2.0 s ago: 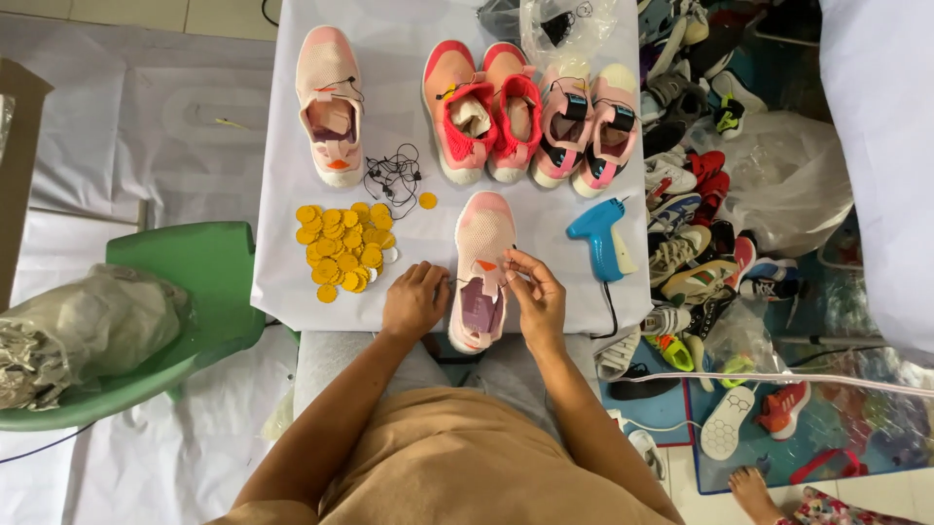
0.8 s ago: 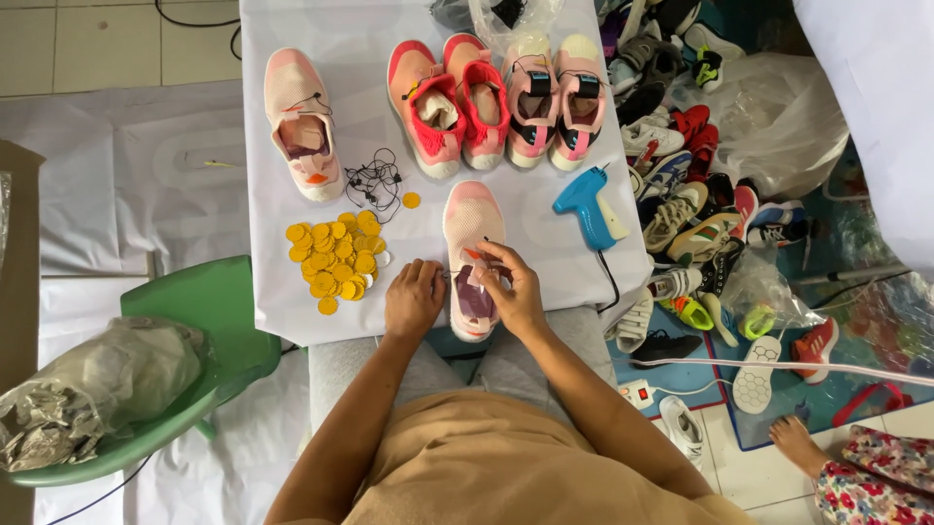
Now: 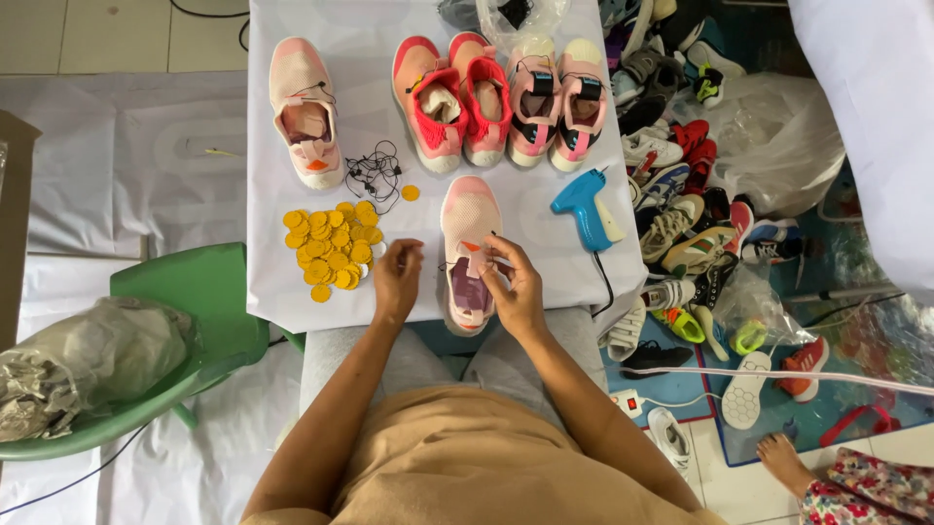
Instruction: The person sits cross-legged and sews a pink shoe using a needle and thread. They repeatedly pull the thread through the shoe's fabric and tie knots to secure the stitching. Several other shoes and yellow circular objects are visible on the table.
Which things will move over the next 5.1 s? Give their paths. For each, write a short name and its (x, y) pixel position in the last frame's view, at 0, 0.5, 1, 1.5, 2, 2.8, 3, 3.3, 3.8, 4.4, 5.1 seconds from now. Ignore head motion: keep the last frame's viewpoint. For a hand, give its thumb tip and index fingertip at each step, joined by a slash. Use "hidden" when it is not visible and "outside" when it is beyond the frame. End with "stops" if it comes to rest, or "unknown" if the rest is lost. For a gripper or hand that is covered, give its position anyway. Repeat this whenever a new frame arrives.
pale pink knit shoe with purple insole: (470, 255) (456, 245) (456, 237) (454, 228) stops
black string loop with clasp: (476, 252) (491, 245) (494, 240) (489, 240) (478, 215) (486, 229) (486, 234) (486, 235) (489, 235) (496, 238) (496, 240)
left hand: (414, 253)/(423, 248) (445, 254)/(448, 235) (454, 257)/(454, 241) (451, 241)/(451, 237) (468, 216)/(474, 207) (469, 245)/(482, 227) (471, 241)/(479, 228) (470, 238)/(471, 227) (476, 236)/(486, 224) (487, 250)/(490, 243) (480, 245)/(488, 247)
right hand: (479, 268)/(486, 238) (490, 258)/(505, 225) (493, 258)/(516, 218) (489, 267)/(517, 220) (467, 252)/(484, 209) (488, 244)/(486, 225) (490, 244)/(485, 233) (492, 241)/(493, 229) (497, 241)/(498, 224) (499, 245)/(505, 228) (500, 246)/(508, 224)

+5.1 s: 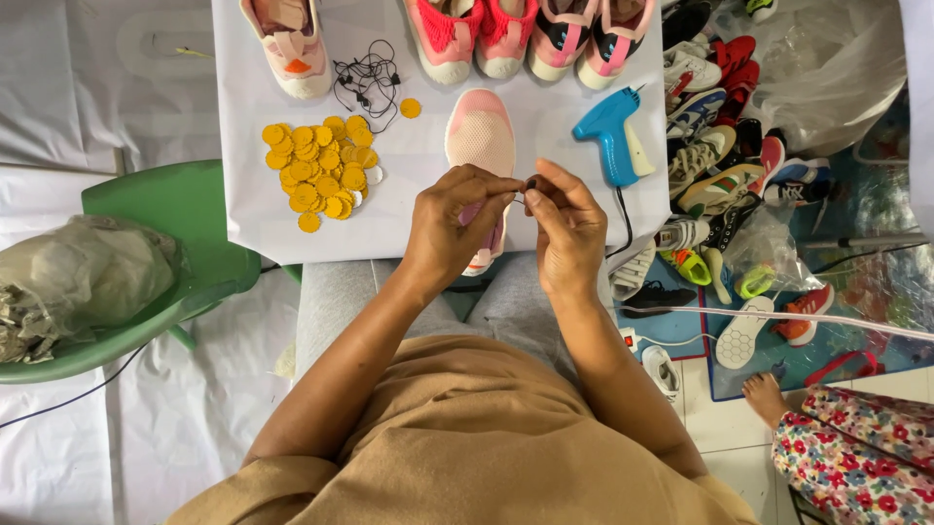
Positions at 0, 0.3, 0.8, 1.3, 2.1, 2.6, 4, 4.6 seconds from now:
right hand: (528, 194)/(539, 168) (533, 193)/(535, 180) (536, 192)/(535, 182) (534, 192)/(533, 185) stops

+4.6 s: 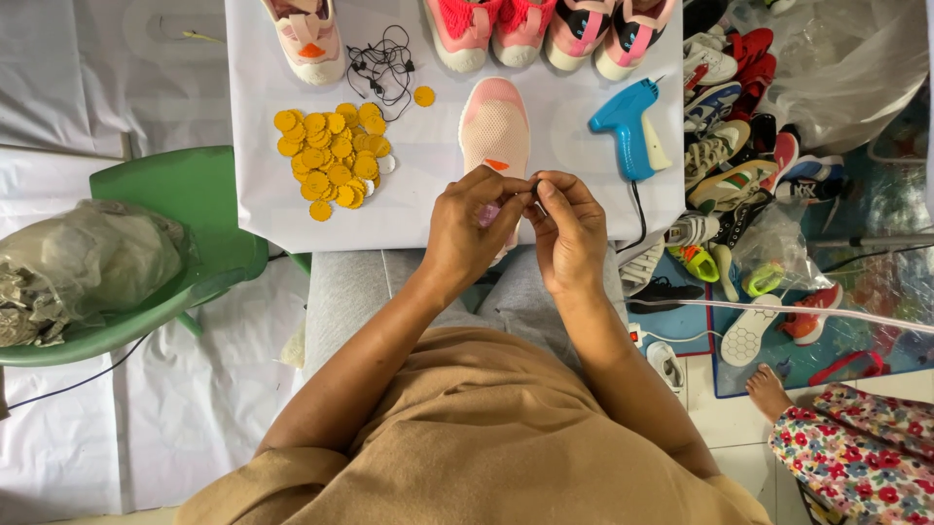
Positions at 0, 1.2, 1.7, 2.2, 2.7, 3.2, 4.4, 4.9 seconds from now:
black string loop with clasp: (533, 187) (526, 187) (524, 187) (479, 165) (479, 171) (517, 169) (496, 180) (498, 183)
left hand: (525, 198)/(533, 188) (523, 196)/(526, 193) (513, 194)/(523, 193) (465, 174)/(410, 121) (469, 212)/(464, 143) (467, 206)/(488, 156) (466, 209)/(473, 156) (465, 207)/(472, 154)
right hand: (544, 186)/(542, 179) (533, 190)/(531, 181) (532, 191)/(532, 182) (543, 184)/(553, 163) (493, 204)/(517, 178) (550, 171)/(545, 161) (521, 206)/(513, 167) (526, 189)/(525, 189)

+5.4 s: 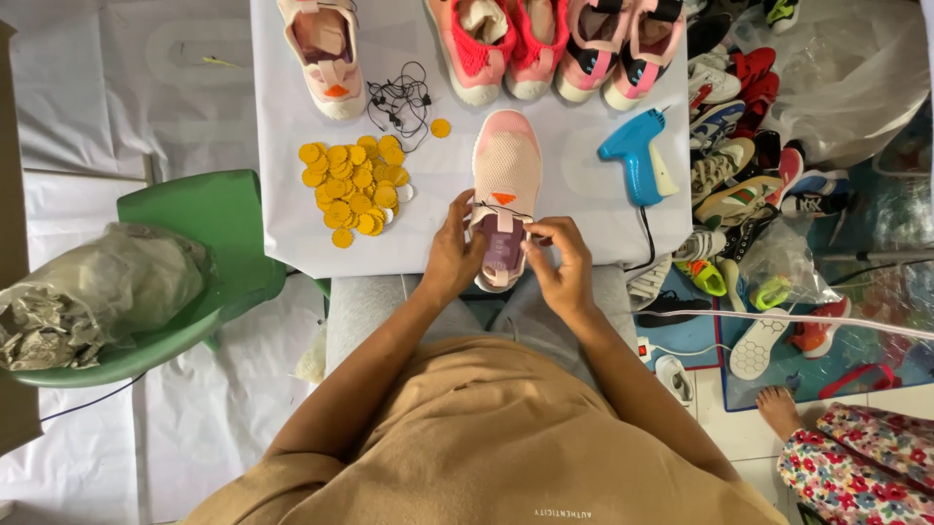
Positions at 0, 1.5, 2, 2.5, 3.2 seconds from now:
pale pink knit shoe with purple insole: (504, 200) (494, 175) (424, 92) (387, 12) outside
black string loop with clasp: (504, 211) outside stops
tangle of black string loops: (398, 104) (398, 104) (391, 123) (412, 142) (430, 155)
left hand: (480, 235)/(474, 190) (475, 206)/(476, 205) (399, 150)/(401, 128) (453, 186)/(434, 145) (475, 214)/(464, 171)
right hand: (522, 240)/(526, 226) (484, 264)/(511, 257) (444, 192)/(479, 183) (400, 77)/(428, 68) (414, 97)/(403, 38)

